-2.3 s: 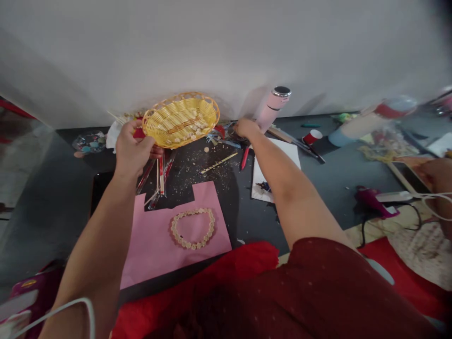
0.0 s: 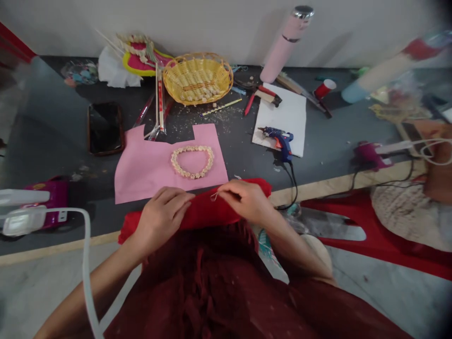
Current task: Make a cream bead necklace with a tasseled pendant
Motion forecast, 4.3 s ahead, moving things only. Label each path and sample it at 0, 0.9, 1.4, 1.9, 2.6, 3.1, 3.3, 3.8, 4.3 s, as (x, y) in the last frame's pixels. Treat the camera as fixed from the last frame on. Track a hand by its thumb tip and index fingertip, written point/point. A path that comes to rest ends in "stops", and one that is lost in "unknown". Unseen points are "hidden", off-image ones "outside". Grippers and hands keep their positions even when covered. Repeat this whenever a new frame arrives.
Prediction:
pale green tassel with cord loop: (215, 196) (248, 166) stops
left hand: (187, 202)/(197, 197) (190, 192)/(196, 177) (190, 191)/(196, 177) (189, 192)/(195, 177) (188, 192)/(195, 177) (185, 192)/(192, 179) stops
right hand: (221, 193)/(216, 195) (210, 179)/(203, 178) (210, 179)/(203, 177) (213, 176)/(205, 172) (207, 173)/(201, 171) (208, 174)/(202, 170) (208, 174)/(201, 171) (204, 175)/(198, 171) (201, 176)/(198, 175)

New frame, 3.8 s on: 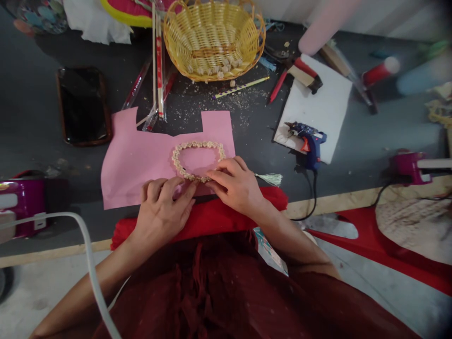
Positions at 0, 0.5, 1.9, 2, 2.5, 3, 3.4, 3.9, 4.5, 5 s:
left hand: (188, 199)/(196, 184) (188, 199)/(196, 183) (188, 199)/(197, 182) (188, 198)/(197, 182) (189, 198)/(197, 182) (187, 199)/(198, 183) (188, 199)/(197, 183) (188, 200)/(197, 183) (187, 199)/(194, 187) (185, 196)/(189, 191)
right hand: (212, 181)/(205, 175) (207, 182)/(204, 179) (214, 179)/(211, 170) (215, 179)/(212, 171) (215, 178)/(211, 173) (213, 180)/(209, 176) (211, 181)/(209, 177) (212, 180)/(208, 177) (230, 167)/(221, 161) (232, 166)/(225, 161)

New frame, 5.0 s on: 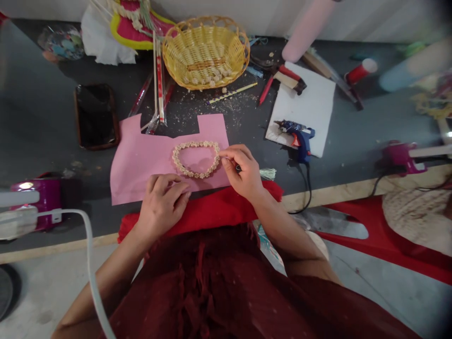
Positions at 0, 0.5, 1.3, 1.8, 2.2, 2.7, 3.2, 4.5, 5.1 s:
left hand: (185, 190)/(188, 186) (180, 186)/(183, 182) (175, 186)/(180, 186) (178, 186)/(181, 176) (179, 186)/(184, 179) (179, 185)/(184, 181) (179, 186)/(184, 180) (177, 207)/(183, 197) (189, 174)/(194, 169)
right hand: (226, 160)/(219, 156) (227, 159)/(219, 157) (226, 160)/(219, 158) (226, 160)/(219, 158) (224, 162)/(217, 159) (224, 162)/(217, 159) (224, 163)/(217, 160) (220, 200)/(213, 195) (211, 179)/(202, 172)

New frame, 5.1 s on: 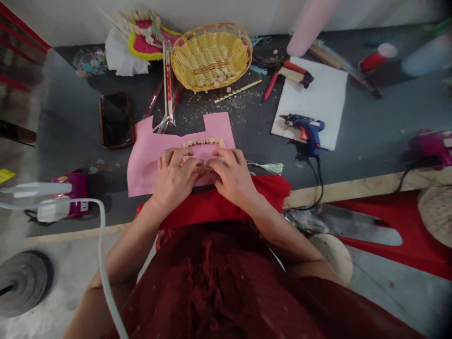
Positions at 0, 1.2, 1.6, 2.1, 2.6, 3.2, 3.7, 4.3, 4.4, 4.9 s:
left hand: (196, 169)/(200, 164) (196, 171)/(203, 167) (197, 170)/(203, 168) (195, 171)/(202, 168) (195, 168)/(195, 169) (194, 169)/(196, 167) (206, 183)/(212, 159) (169, 202)/(195, 167) (152, 197)/(197, 169) (180, 209)/(180, 183)
right hand: (216, 174)/(207, 167) (216, 174)/(208, 169) (216, 174)/(208, 171) (215, 174)/(207, 170) (228, 167)/(222, 162) (231, 167)/(223, 164) (210, 188)/(201, 184) (237, 157)/(231, 171) (217, 166)/(221, 159) (299, 162)/(292, 157)

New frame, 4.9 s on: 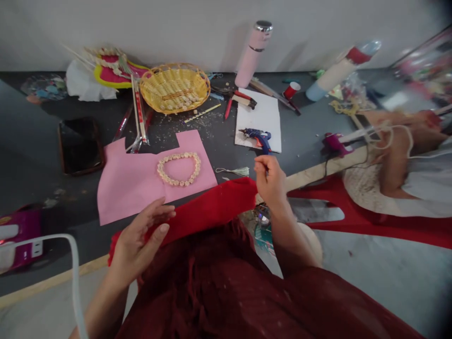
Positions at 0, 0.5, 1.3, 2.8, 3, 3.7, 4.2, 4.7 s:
pale green tassel with cord loop: (237, 171) (223, 169) hidden hidden hidden (192, 220) (188, 211) (182, 202)
left hand: (164, 224)/(162, 198) (179, 227)/(185, 214) (182, 224)/(189, 225) (186, 224)/(190, 229) (187, 224)/(189, 227) (186, 220)/(189, 214) (181, 213)/(185, 214) (173, 206)/(178, 205)
right hand: (258, 163)/(253, 161) (225, 169)/(224, 172) (192, 225)/(190, 228) (195, 227)/(195, 227) (195, 225)/(195, 228) (195, 220)/(193, 224) (192, 212)/(191, 217) (186, 204)/(183, 206)

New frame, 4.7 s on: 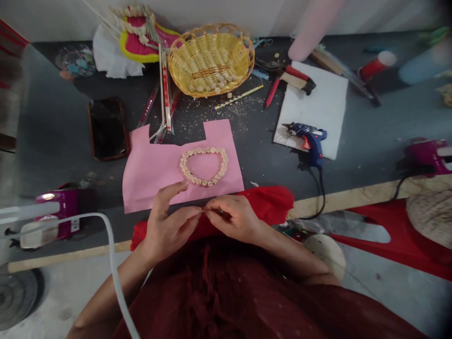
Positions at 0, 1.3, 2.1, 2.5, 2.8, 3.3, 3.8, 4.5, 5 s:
pale green tassel with cord loop: (203, 211) (210, 217) (225, 199) (224, 198) (223, 198) (225, 199) (212, 194) hidden hidden
small cream bead: hidden hidden hidden hidden hidden (214, 190) (206, 194) (208, 200) (209, 199)
left hand: (193, 210)/(199, 212) (199, 215)/(205, 216) (210, 188)/(210, 181) (212, 187)/(210, 181) (211, 185)/(210, 181) (211, 192)/(212, 187) (210, 202)/(203, 190) (210, 207)/(205, 195) (213, 204)/(206, 195)
right hand: (207, 212)/(203, 213) (213, 221)/(208, 220) (227, 200)/(225, 202) (228, 201)/(224, 202) (228, 201)/(224, 202) (228, 200)/(225, 201) (215, 199)/(212, 199) (214, 205)/(212, 207) (216, 203)/(214, 204)

